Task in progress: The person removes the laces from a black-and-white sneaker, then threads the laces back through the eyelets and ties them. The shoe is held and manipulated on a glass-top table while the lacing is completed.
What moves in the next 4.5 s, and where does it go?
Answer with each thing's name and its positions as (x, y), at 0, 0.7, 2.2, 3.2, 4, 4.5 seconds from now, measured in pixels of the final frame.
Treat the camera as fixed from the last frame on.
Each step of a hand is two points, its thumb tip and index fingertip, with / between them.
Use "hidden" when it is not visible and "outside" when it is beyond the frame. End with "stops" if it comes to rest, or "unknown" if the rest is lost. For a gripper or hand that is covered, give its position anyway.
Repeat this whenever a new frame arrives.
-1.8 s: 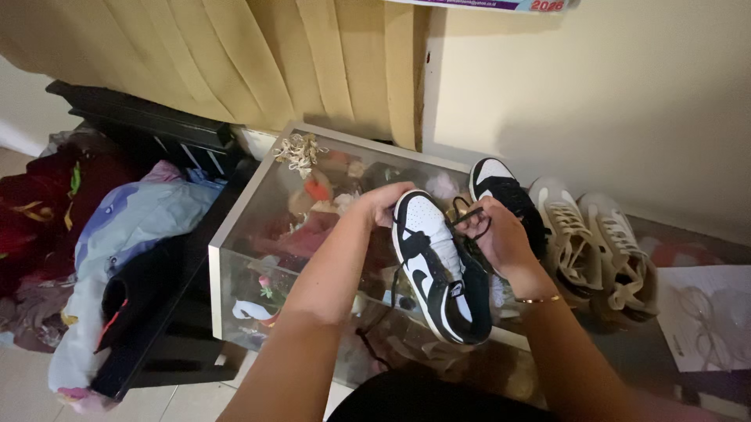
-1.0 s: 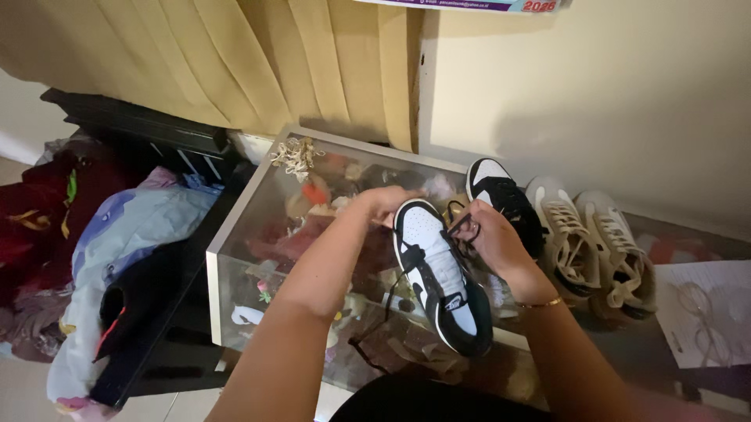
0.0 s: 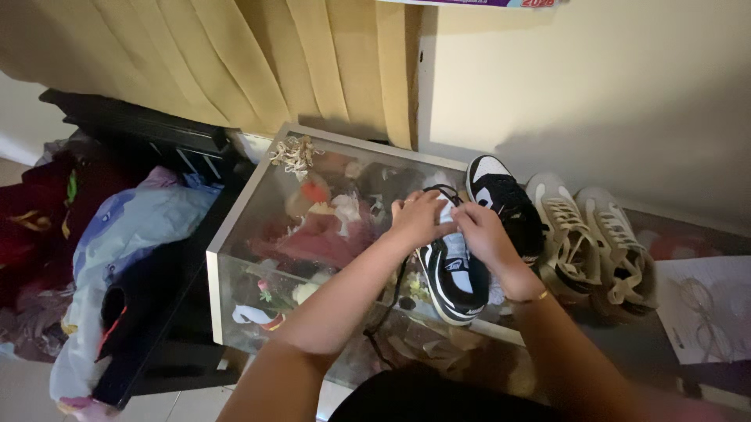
black-and-white sneaker: (451, 260) (447, 257) (445, 254) (443, 243) (438, 252) (440, 253)
black shoelace: (445, 197) (447, 217) (423, 231) (452, 240) (445, 241) (420, 228)
left hand: (457, 230)/(448, 204) (441, 231)/(435, 205) (415, 205)/(403, 185) (446, 240)/(426, 175) (436, 257)/(445, 199) (444, 210)/(447, 195)
right hand: (457, 214)/(451, 218) (459, 228)/(465, 242) (434, 213)/(429, 216) (456, 212)/(455, 237) (443, 262)/(437, 256) (454, 214)/(449, 202)

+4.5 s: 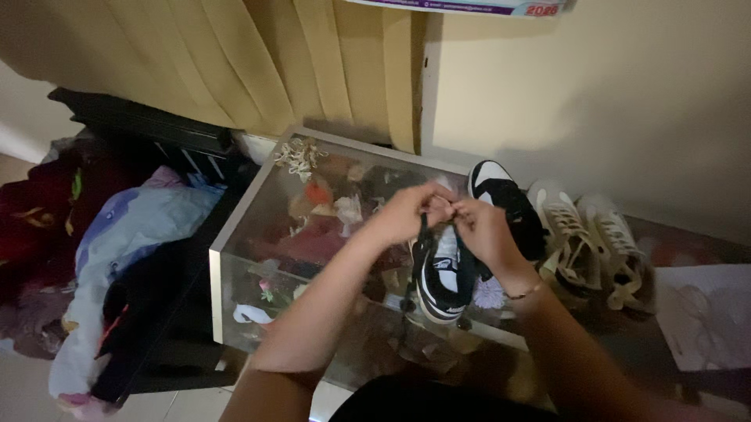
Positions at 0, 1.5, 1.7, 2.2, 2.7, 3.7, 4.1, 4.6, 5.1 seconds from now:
black shoelace: (424, 232) (475, 172) (488, 170) (481, 183) (494, 167) (464, 187) (462, 193) (464, 212) (454, 215)
left hand: (447, 214)/(451, 199) (407, 187)/(417, 183) (418, 206)/(420, 200) (423, 239)/(424, 172) (470, 214)/(473, 228) (457, 195)/(452, 174) (460, 200)/(452, 179) (467, 222)/(465, 202) (459, 190)/(457, 182)
right hand: (458, 219)/(453, 206) (525, 163)/(511, 160) (557, 147)/(538, 150) (522, 169)/(492, 153) (491, 171)/(477, 181) (488, 182)/(462, 189) (495, 183)/(471, 157) (477, 213)/(452, 177) (475, 202)/(455, 179)

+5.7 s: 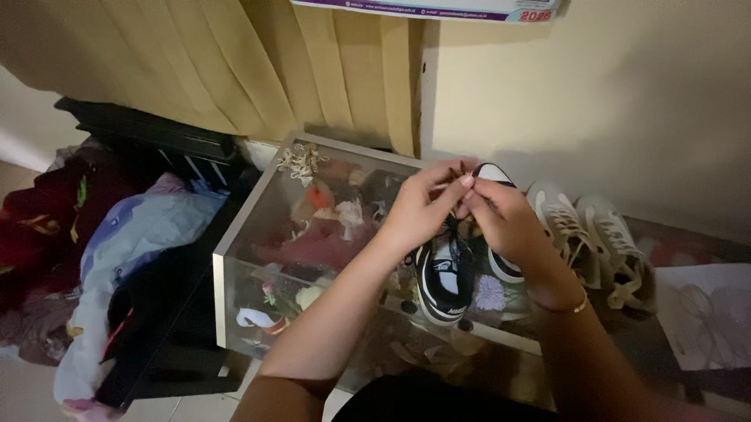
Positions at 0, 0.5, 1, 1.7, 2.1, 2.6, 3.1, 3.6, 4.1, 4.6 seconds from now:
black shoelace: (453, 223) (446, 169) (456, 178) (442, 144) (414, 105) (397, 96) (439, 197) (440, 180) (448, 185) (454, 164)
left hand: (470, 177)/(479, 165) (414, 106)/(440, 117) (457, 155)/(465, 152) (414, 115)/(424, 138) (350, 53)/(379, 78) (325, 50)/(361, 81) (440, 176)/(440, 171) (433, 152)/(432, 158) (448, 152)/(446, 167) (450, 139)/(448, 134)
right hand: (469, 194)/(461, 203) (454, 201)/(445, 209) (474, 175)/(462, 178) (468, 203)/(457, 206) (465, 185)/(452, 187) (452, 195)/(445, 196) (443, 195)/(435, 195) (436, 212)/(427, 209) (432, 221)/(426, 214) (436, 210)/(428, 206)

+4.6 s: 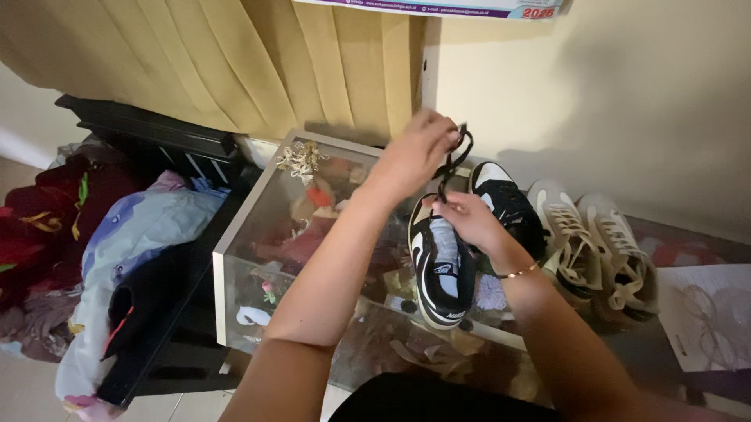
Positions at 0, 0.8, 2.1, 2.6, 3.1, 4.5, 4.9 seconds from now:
black shoelace: (454, 162) (460, 172) (462, 198) (476, 156) (452, 192) (448, 179) (428, 215)
left hand: (450, 136)/(448, 132) (396, 171)/(392, 170) (451, 188)/(458, 191) (411, 158)/(416, 176) (440, 186)/(439, 196) (413, 217)/(418, 227) (410, 218)/(410, 224)
right hand: (436, 208)/(429, 204) (490, 156)/(484, 149) (484, 182)/(469, 177) (544, 144)/(539, 136) (457, 186)/(459, 191) (487, 166)/(485, 167) (443, 234)/(437, 227)

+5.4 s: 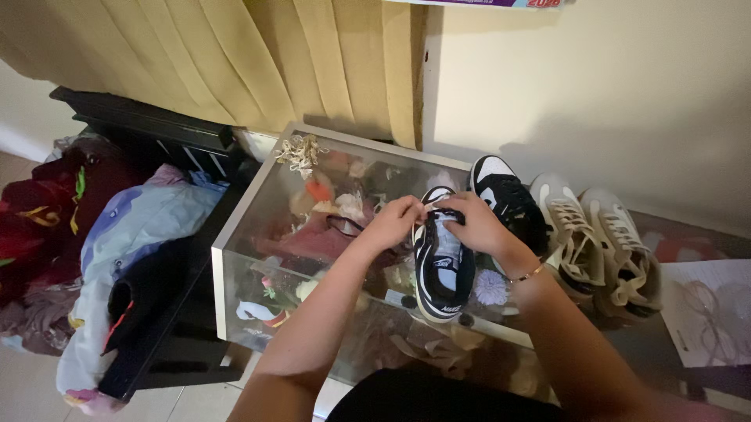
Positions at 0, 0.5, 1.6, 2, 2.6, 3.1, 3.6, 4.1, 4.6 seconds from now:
left hand: (418, 205)/(420, 214) (408, 191)/(415, 197) (416, 207)/(416, 183) (425, 208)/(423, 186) (418, 207)/(422, 184) (416, 211)/(427, 187) (427, 215)/(426, 191) (427, 222)/(423, 207) (427, 223)/(423, 208)
right hand: (447, 226)/(439, 207) (452, 209)/(452, 203) (522, 245)/(492, 242) (445, 232)/(441, 218) (447, 231)/(441, 220) (448, 232)/(441, 219) (445, 232)/(441, 219) (442, 230)/(443, 225) (439, 228)/(442, 225)

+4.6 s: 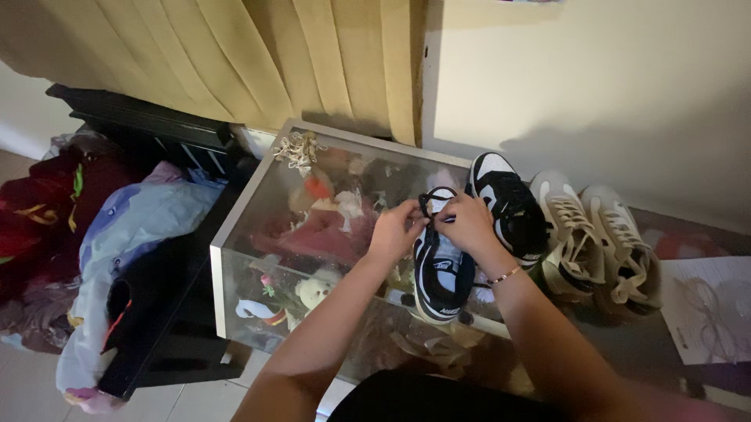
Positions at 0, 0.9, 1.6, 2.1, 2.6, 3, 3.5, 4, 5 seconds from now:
black shoelace: (431, 206) (435, 209) (448, 215) (449, 217) (448, 209) (450, 211) (444, 209) (439, 209) (448, 208)
left hand: (426, 222)/(422, 206) (439, 245)/(422, 202) (433, 230)/(422, 198) (432, 227)/(425, 200) (437, 226)/(426, 200) (437, 225)/(429, 199) (434, 224)/(429, 199) (434, 224)/(418, 192) (435, 224)/(435, 199)
right hand: (438, 227)/(441, 224) (443, 230)/(446, 225) (453, 265)/(461, 266) (464, 245)/(476, 245) (436, 269)/(439, 267) (477, 320)/(491, 321) (447, 236)/(452, 229) (445, 228)/(448, 223) (460, 232)/(457, 211)

